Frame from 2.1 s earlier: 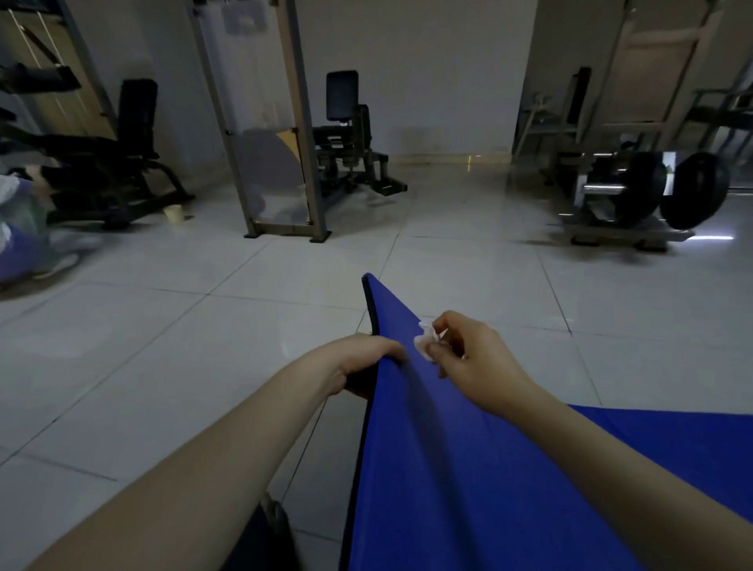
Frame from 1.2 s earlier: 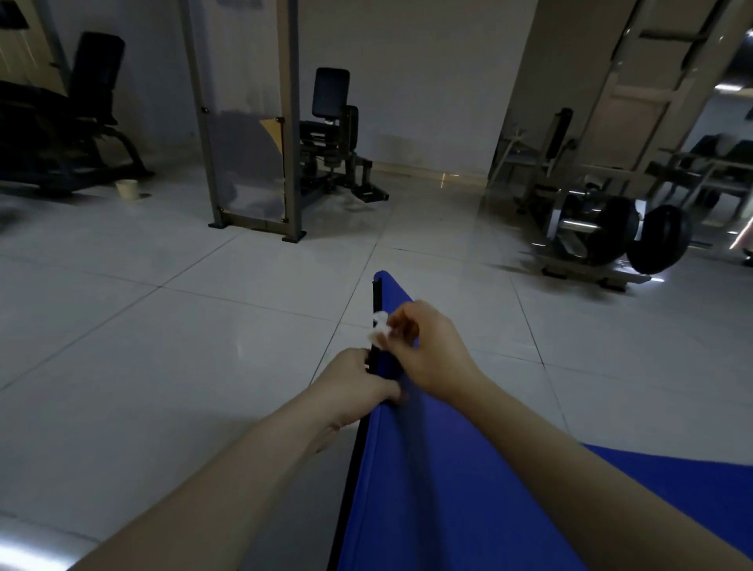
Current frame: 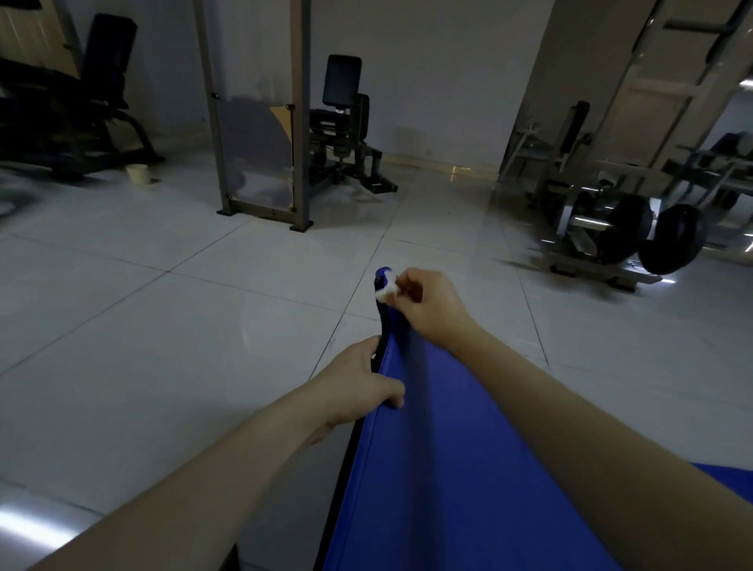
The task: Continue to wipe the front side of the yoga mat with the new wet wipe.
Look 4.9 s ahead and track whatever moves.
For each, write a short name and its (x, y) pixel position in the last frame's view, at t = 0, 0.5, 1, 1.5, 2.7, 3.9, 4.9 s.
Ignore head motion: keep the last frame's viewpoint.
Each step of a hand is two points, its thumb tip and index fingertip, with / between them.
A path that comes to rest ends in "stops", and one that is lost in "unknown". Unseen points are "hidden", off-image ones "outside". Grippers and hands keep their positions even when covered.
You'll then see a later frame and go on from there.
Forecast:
blue yoga mat: (494, 500) (495, 499) (493, 509) (509, 527) (590, 500) (594, 516) (606, 527)
white wet wipe: (387, 288) (398, 258) (392, 319) (383, 343) (358, 442) (382, 461) (391, 428)
left hand: (397, 398)/(406, 367) (397, 399)/(407, 371) (395, 404)/(398, 364) (402, 404)/(404, 348) (383, 313)/(396, 376) (397, 334)/(404, 375) (411, 354)/(418, 366)
right hand: (391, 293)/(395, 300) (390, 266)/(402, 271) (397, 323)/(400, 332) (402, 351)/(390, 354) (372, 444)/(377, 457) (390, 456)/(375, 462) (398, 434)/(389, 436)

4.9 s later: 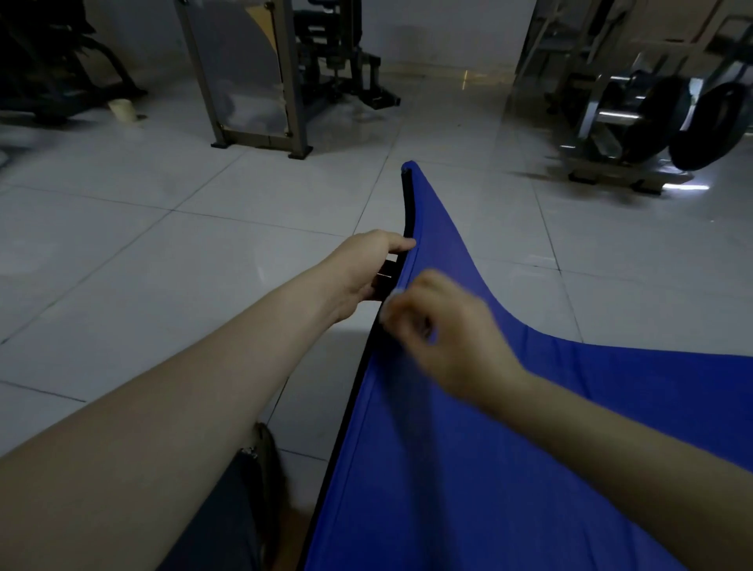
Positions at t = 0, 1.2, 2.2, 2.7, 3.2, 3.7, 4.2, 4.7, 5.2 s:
blue yoga mat: (600, 383) (536, 462) (526, 443) (594, 398) (588, 403) (591, 397) (591, 394) (599, 388) (603, 373)
white wet wipe: (391, 308) (424, 276) (392, 265) (335, 381) (338, 375) hidden hidden hidden (377, 303)
left hand: (410, 245)/(418, 258) (432, 256)/(436, 269) (422, 202)/(429, 213) (420, 249)/(432, 252) (409, 253)/(407, 279) (405, 245)/(401, 267) (407, 251)/(406, 267) (408, 245)/(401, 264) (402, 299)/(405, 314)
right hand: (398, 313)/(389, 316) (428, 267)/(419, 264) (393, 269)/(389, 261) (340, 381)/(335, 383) (337, 369)/(342, 367) (335, 356)/(340, 361) (348, 340)/(348, 341) (371, 310)/(374, 312) (382, 297)/(392, 303)

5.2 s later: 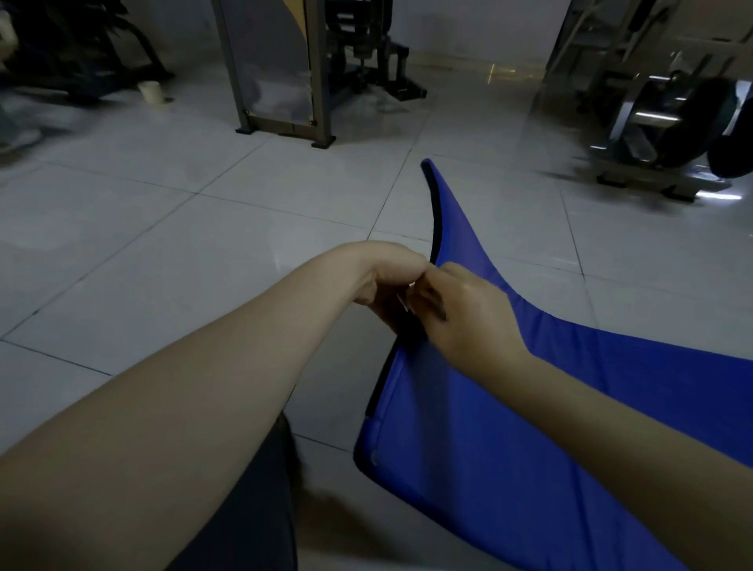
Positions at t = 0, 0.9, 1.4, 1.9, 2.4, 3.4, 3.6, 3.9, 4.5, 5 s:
blue yoga mat: (635, 383) (595, 473) (596, 491) (675, 452) (543, 379) (322, 343) stops
white wet wipe: (411, 297) (406, 324) (415, 327) (382, 361) (320, 371) (227, 390) (183, 406) (187, 394) (254, 410) (202, 394)
left hand: (434, 294)/(436, 309) (433, 270)/(419, 275) (438, 261)/(417, 262) (418, 293)/(415, 279) (321, 251)/(330, 254) (224, 388)/(229, 391) (190, 406)/(186, 408) (192, 387)/(181, 396) (257, 409)/(249, 406) (202, 388)/(204, 399)
right hand: (416, 290)/(425, 297) (390, 315)/(387, 318) (410, 312)/(413, 320) (382, 331)/(380, 335) (308, 355)/(318, 350) (240, 382)/(239, 389) (292, 405)/(310, 393) (315, 425)/(332, 387) (312, 424)/(330, 395) (313, 425)/(331, 393)

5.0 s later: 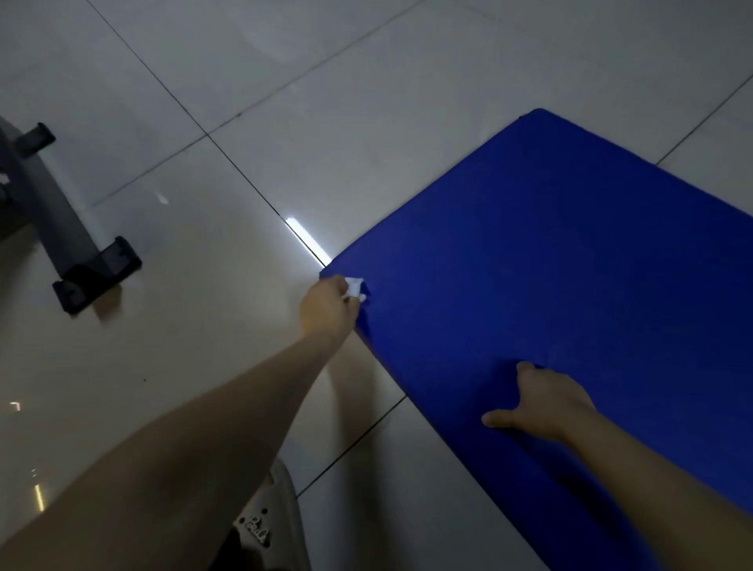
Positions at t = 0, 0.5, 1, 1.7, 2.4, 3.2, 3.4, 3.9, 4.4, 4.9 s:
blue yoga mat: (618, 353) (618, 353) (618, 353) (618, 353) (618, 353) (618, 353) (618, 353) (618, 353) (618, 353) outside
white wet wipe: (354, 290) (400, 340) (405, 357) (392, 336) (398, 343) (398, 355) (455, 418) (428, 379) (496, 471) (529, 417)
left hand: (356, 282)/(354, 296) (398, 336)/(396, 331) (409, 355)/(409, 358) (391, 334)/(388, 337) (392, 346)/(385, 336) (390, 353)/(384, 353) (454, 424)/(447, 416) (430, 375)/(414, 368) (501, 454)/(479, 458) (540, 421)/(530, 412)
right hand: (480, 414)/(519, 373) (479, 415)/(520, 384) (480, 418)/(523, 393) (483, 418)/(526, 368) (530, 542)/(619, 441) (530, 544)/(616, 441) (530, 546)/(615, 441) (529, 545)/(615, 439) (532, 545)/(614, 440) (594, 547)/(651, 463)

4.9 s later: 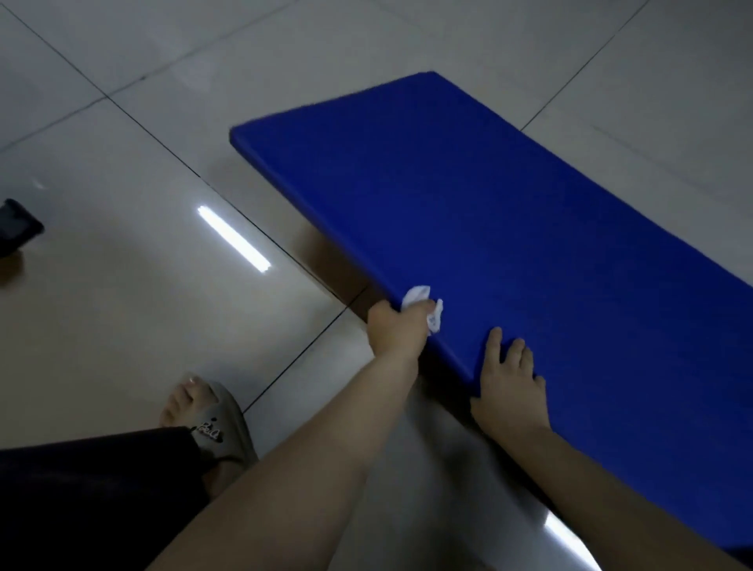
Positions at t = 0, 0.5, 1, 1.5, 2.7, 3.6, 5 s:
blue yoga mat: (582, 312) (486, 271) stops
white wet wipe: (422, 306) (289, 263) (296, 264) (295, 258) (337, 297) (385, 332) (349, 307)
left hand: (429, 307)/(423, 302) (304, 253)/(285, 264) (296, 258)/(286, 268) (288, 256)/(285, 267) (343, 297)/(339, 302) (393, 338)/(390, 339) (352, 305)/(346, 304)
right hand: (470, 392)/(500, 327) (399, 327)/(418, 326) (413, 359)/(448, 316) (412, 360)/(446, 319) (413, 358)/(441, 328) (414, 359)/(442, 331) (427, 374)/(441, 327)

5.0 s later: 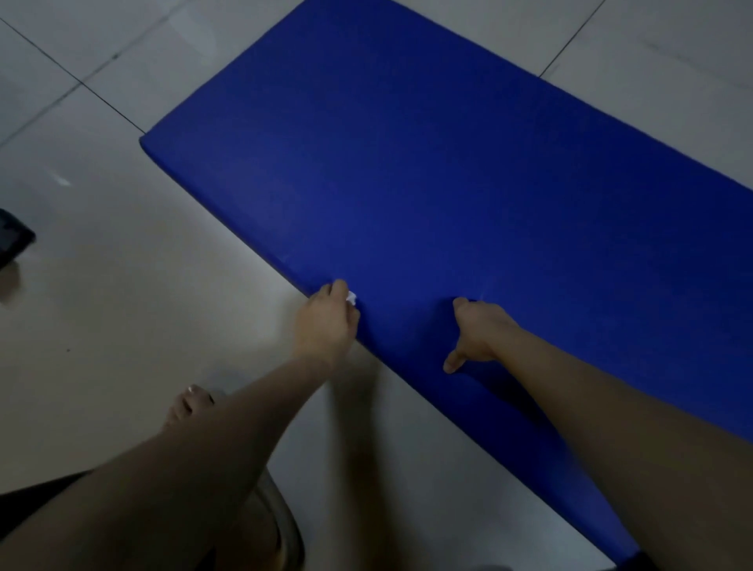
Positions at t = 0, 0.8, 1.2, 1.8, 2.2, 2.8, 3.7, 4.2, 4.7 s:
blue yoga mat: (506, 241) (506, 241) (506, 241) (525, 257) (440, 225) (418, 219) stops
white wet wipe: (351, 299) (363, 312) (457, 400) (454, 386) (289, 294) (293, 287) (364, 342) (323, 316) (290, 278)
left hand: (354, 297)/(348, 296) (367, 313)/(361, 316) (455, 397)/(454, 403) (454, 368)/(439, 367) (298, 295)/(297, 300) (291, 280)/(290, 293) (371, 355)/(369, 347) (325, 311)/(325, 321) (288, 278)/(284, 269)
right hand: (442, 371)/(459, 313) (443, 373)/(460, 320) (452, 375)/(468, 335) (510, 458)/(538, 379) (408, 369)/(439, 318) (420, 388)/(456, 336) stops

